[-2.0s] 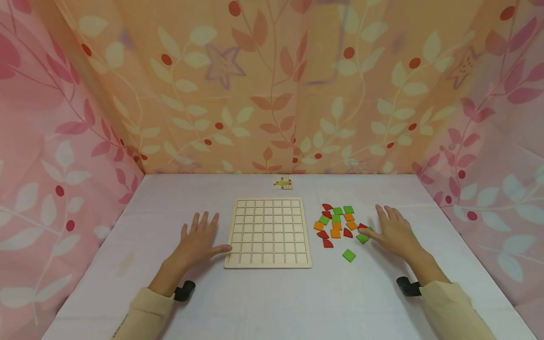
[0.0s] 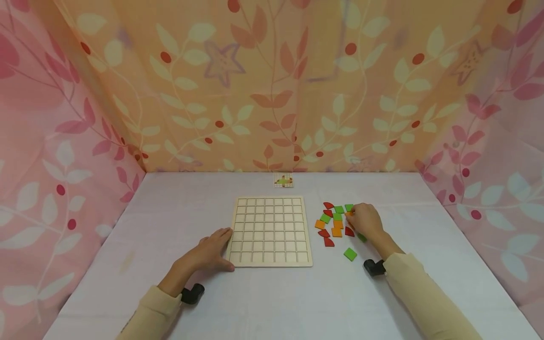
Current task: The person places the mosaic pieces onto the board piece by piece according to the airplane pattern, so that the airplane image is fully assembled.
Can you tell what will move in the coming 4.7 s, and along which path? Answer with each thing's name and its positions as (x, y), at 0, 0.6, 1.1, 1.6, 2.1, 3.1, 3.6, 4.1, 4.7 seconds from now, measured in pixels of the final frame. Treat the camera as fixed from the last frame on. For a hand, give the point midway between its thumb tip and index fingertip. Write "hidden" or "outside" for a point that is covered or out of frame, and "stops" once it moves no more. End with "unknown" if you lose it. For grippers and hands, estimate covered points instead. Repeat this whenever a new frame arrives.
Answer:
orange square tile: (349, 214) (329, 214) (306, 221) (299, 225) stops
right hand: (349, 217) (328, 216) (305, 222) (296, 228) (297, 225) (326, 206) stops

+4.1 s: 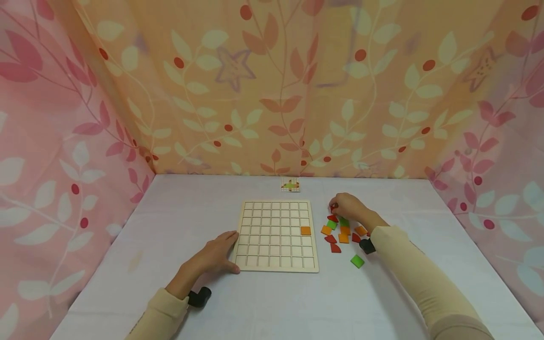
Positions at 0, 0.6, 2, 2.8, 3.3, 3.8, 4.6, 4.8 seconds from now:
red quarter-circle tile: (334, 209) (334, 208) (326, 205) (317, 210) (309, 215) (305, 218) stops
right hand: (331, 211) (331, 210) (322, 208) (313, 212) (306, 218) (301, 223) stops

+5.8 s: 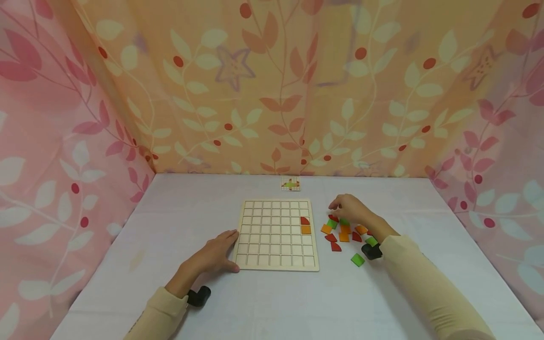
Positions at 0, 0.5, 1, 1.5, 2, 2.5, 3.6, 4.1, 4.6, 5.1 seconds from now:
red quarter-circle tile: (333, 217) (333, 217) (335, 215) (331, 212) (330, 212) (329, 211) (330, 209) (328, 212) (323, 217) (314, 225)
right hand: (330, 213) (334, 219) (335, 219) (332, 212) (328, 214) (326, 216) (325, 215) (324, 218) (319, 222) (308, 231)

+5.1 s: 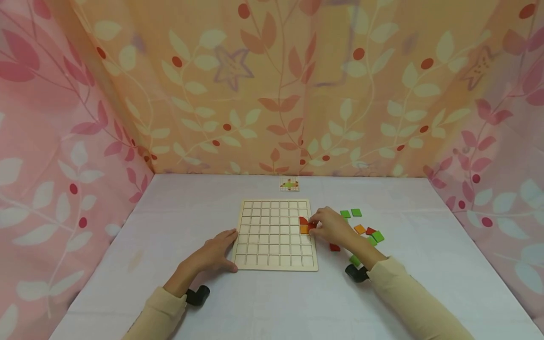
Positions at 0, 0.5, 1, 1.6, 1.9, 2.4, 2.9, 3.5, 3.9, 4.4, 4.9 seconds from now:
red quarter-circle tile: (313, 225) (306, 234) (305, 236) stops
right hand: (307, 231) (302, 239) (301, 242) (301, 242) (301, 240) (318, 223) (333, 216) (350, 222) (357, 232) stops

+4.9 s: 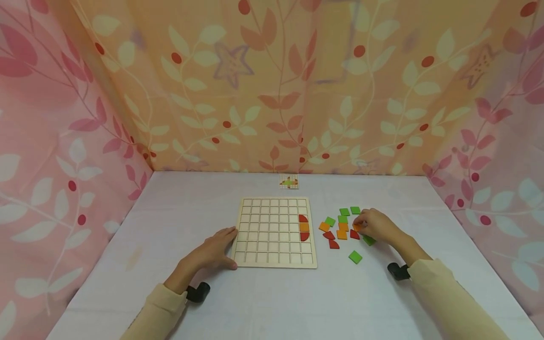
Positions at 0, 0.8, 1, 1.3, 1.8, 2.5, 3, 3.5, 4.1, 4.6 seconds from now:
orange square tile: (358, 227) (357, 226) (355, 225) (348, 222) (335, 217) (319, 216) (306, 217) (297, 222) (294, 226) (293, 227)
right hand: (355, 231) (356, 230) (354, 227) (347, 224) (333, 220) (317, 218) (304, 220) (294, 225) stops

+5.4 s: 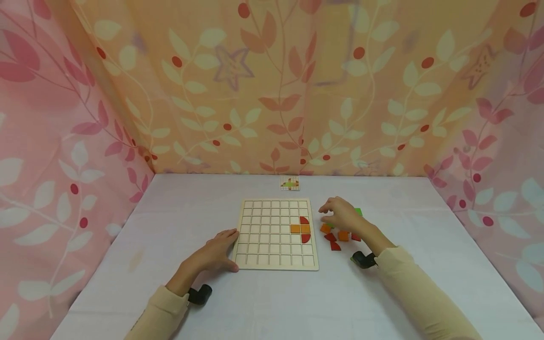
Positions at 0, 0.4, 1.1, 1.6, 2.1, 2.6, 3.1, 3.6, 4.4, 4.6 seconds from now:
orange square tile: (345, 229) (345, 229) (345, 227) (347, 229) (347, 229) (347, 229) (347, 229) (343, 226) (317, 229) (309, 230)
right hand: (319, 218) (332, 222) (343, 230) (346, 232) (346, 232) (347, 232) (346, 233) (342, 229) (314, 232) (308, 233)

